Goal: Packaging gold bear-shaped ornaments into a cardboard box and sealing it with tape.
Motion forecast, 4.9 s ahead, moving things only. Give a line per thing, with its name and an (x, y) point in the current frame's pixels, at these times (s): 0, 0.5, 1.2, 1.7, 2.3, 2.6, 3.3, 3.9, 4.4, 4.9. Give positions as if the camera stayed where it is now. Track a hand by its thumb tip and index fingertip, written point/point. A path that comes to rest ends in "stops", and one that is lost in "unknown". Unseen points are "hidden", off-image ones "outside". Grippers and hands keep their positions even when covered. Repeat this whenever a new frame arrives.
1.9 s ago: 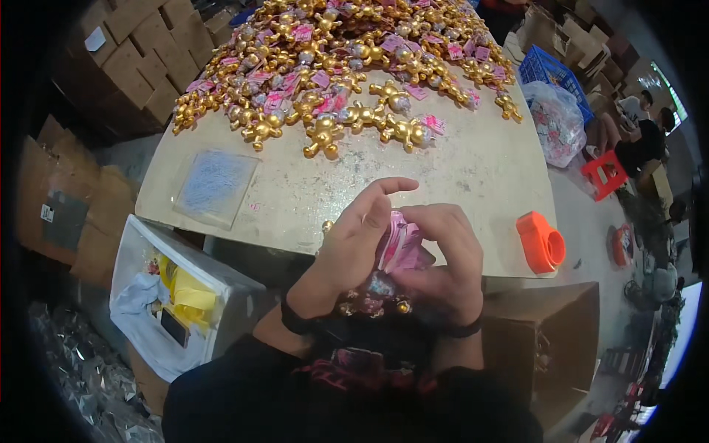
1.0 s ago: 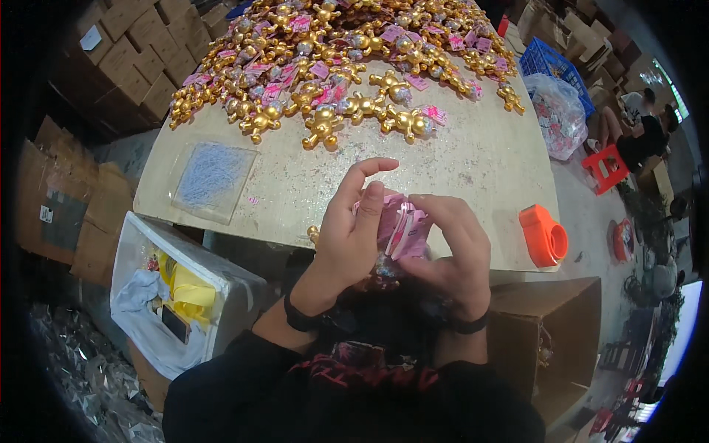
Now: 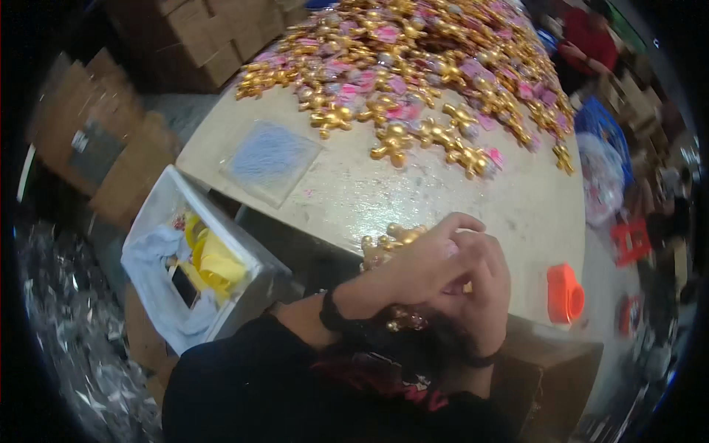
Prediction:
bunch of gold bear ornaments with pink tags: (412, 277) (321, 270) (301, 253) (396, 263) (427, 273) (441, 280) (428, 289) (426, 303) (424, 309) (468, 224)
left hand: (477, 243)/(477, 235) (338, 234)/(357, 215) (306, 213)/(314, 234) (440, 242)/(440, 239) (459, 234)/(464, 242) (441, 219)/(469, 221) (437, 274)/(473, 211) (429, 303)/(475, 226) (445, 277)/(449, 271) (484, 172)/(483, 171)
right hand: (423, 281)/(452, 235) (353, 150)/(354, 144) (412, 101)/(406, 115) (458, 243)/(466, 219) (471, 255)/(477, 249) (468, 262)/(475, 259) (441, 276)/(453, 262) (446, 290)/(455, 276) (450, 291)/(461, 276) (497, 210)/(503, 198)

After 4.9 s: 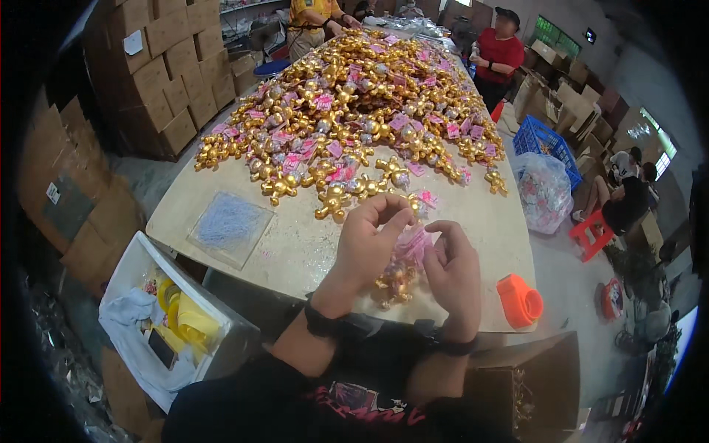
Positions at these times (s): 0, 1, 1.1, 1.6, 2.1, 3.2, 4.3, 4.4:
bunch of gold bear ornaments with pink tags: (404, 260) (392, 286) (396, 286) (402, 282) (404, 277) (400, 283) stops
left hand: (409, 215)/(410, 215) (406, 238)/(408, 231) (403, 234)/(405, 232) (414, 244)/(412, 247) (408, 240)/(407, 242) (422, 260)/(421, 260) (399, 256)/(398, 271) (393, 244)/(403, 248)
right hand: (428, 244)/(433, 233) (413, 244)/(416, 238) (418, 247)/(420, 238) (438, 248)/(439, 231) (457, 254)/(460, 238) (440, 249)/(441, 235) (523, 260)/(518, 262) (503, 255)/(495, 259)

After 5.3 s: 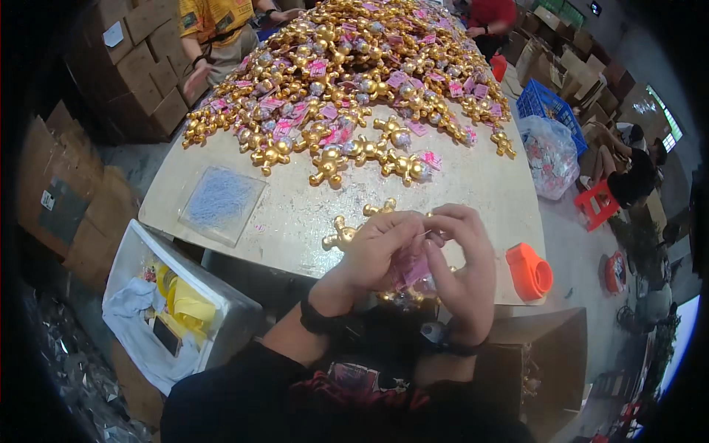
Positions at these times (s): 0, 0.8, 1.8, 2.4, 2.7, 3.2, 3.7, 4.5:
bunch of gold bear ornaments with pink tags: (408, 264) (407, 271) (374, 261) (545, 312) (501, 394) stops
bunch of gold bear ornaments with pink tags: hidden hidden hidden hidden hidden hidden (316, 140) (333, 147)
left hand: (408, 217)/(423, 245) (420, 229)/(419, 252) (402, 246)/(405, 242) (642, 313)/(642, 314) (543, 296)/(552, 282) (346, 196)/(338, 185) (321, 145)/(309, 125) (339, 126)/(335, 112)
right hand: (430, 246)/(434, 230) (445, 218)/(430, 225) (562, 292)/(554, 290) outside outside/(402, 431) (375, 347)/(384, 338) (373, 332)/(384, 316) (363, 299)/(379, 275)

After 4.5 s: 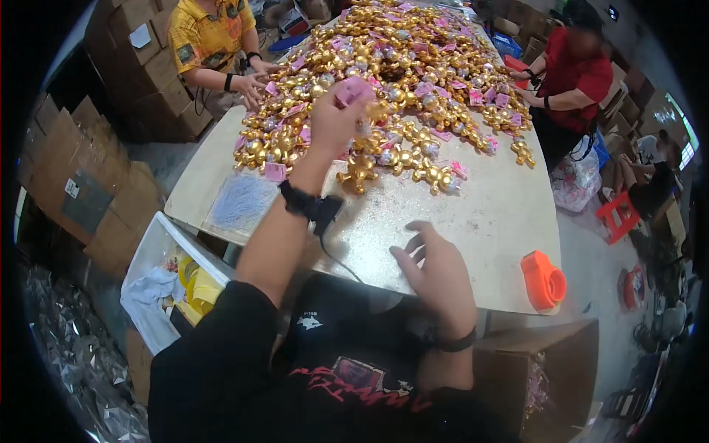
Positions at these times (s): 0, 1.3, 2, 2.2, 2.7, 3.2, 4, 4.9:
clear tray of pale blue plastic ties: (244, 203) (244, 203) (244, 203) (244, 203) (244, 193) (243, 190) (243, 189) (220, 186)
bunch of gold bear ornaments with pink tags: (363, 116) (385, 257) (397, 247) (402, 243) (400, 235) stops
left hand: (368, 96)/(364, 87) (390, 221)/(393, 210) (408, 220)/(404, 194) (358, 213)/(331, 180) (277, 215)/(260, 193) (274, 209)/(269, 190) (277, 209)/(273, 188) (243, 202)/(247, 194)
right hand: (394, 251)/(410, 230) (396, 236)/(403, 211) (404, 212)/(408, 207) (415, 207)/(418, 205) (412, 193)/(413, 193) stops

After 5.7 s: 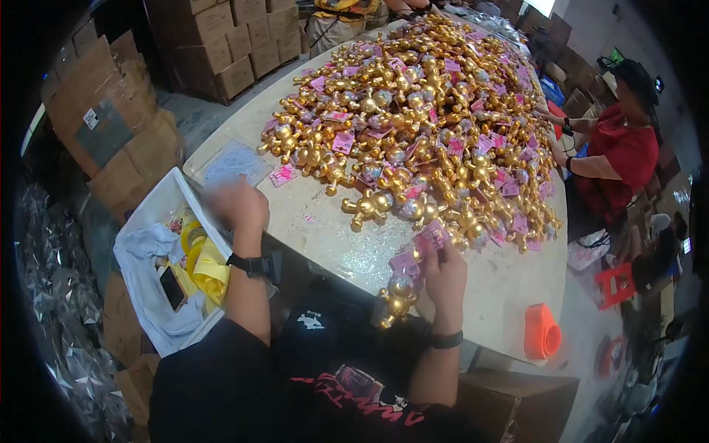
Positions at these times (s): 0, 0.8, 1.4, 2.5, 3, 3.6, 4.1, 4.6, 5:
bunch of gold bear ornaments with pink tags: (404, 275) (406, 271) (405, 273) (432, 275) (417, 281) (407, 267) (388, 251) (394, 250) (393, 243)
gold bear ornament with pink tag: hidden hidden hidden hidden hidden hidden (475, 229) (474, 231) (492, 201)
left hand: (252, 192)/(243, 179) (260, 192)/(247, 175) (256, 191)/(249, 172) (451, 247)/(468, 248) (427, 265)/(435, 264) (408, 227)/(429, 230) (375, 208)/(402, 209) (384, 206)/(408, 208) (387, 194)/(407, 194)
right hand: (431, 245)/(431, 239) (433, 243)/(434, 233) (431, 243)/(431, 238) (444, 262)/(448, 260) (411, 292)/(434, 240) (478, 226)/(495, 236) (475, 223)/(485, 227) (469, 233)/(484, 226) (493, 214)/(503, 206)

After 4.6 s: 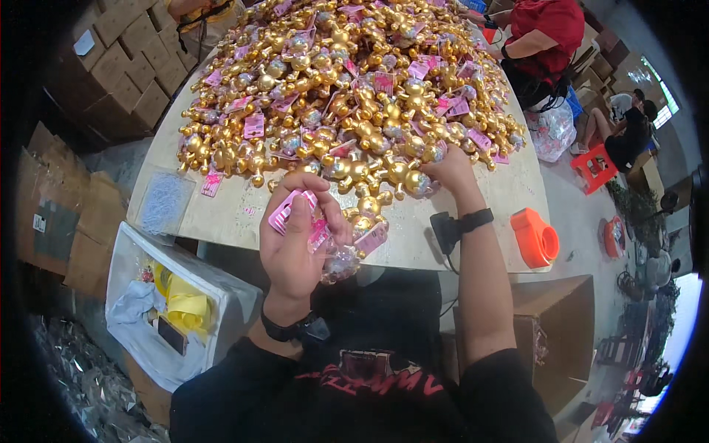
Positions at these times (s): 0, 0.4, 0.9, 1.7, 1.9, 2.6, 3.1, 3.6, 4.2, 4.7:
bunch of gold bear ornaments with pink tags: (323, 238) (321, 229) (331, 192) (395, 131) (404, 162) (396, 235) (391, 240) (393, 246) (345, 243) (338, 233)
gold bear ornament with pink tag: (427, 164) (435, 128) (455, 134) (449, 130) (435, 155) hidden hidden hidden hidden hidden
gold bear ornament with pink tag: hidden hidden hidden hidden hidden (474, 154) (474, 154) (474, 154) (474, 153) (494, 166)
left hand: (291, 194)/(322, 182) (291, 178)/(318, 166) (333, 149)/(347, 138) (441, 78)/(434, 69) (456, 131)/(452, 103) (426, 215)/(412, 173) (415, 235)/(418, 183) (414, 230)/(421, 187) (297, 193)/(343, 189) (389, 225)/(357, 158)
right hand: (422, 168)/(437, 155) (441, 141)/(448, 129) (458, 108)/(472, 87) (429, 115)/(461, 85) (402, 157)/(446, 106) (410, 250)/(414, 186) (401, 259)/(399, 198) (394, 261)/(402, 201) (473, 159)/(488, 166) (513, 153)/(512, 147)

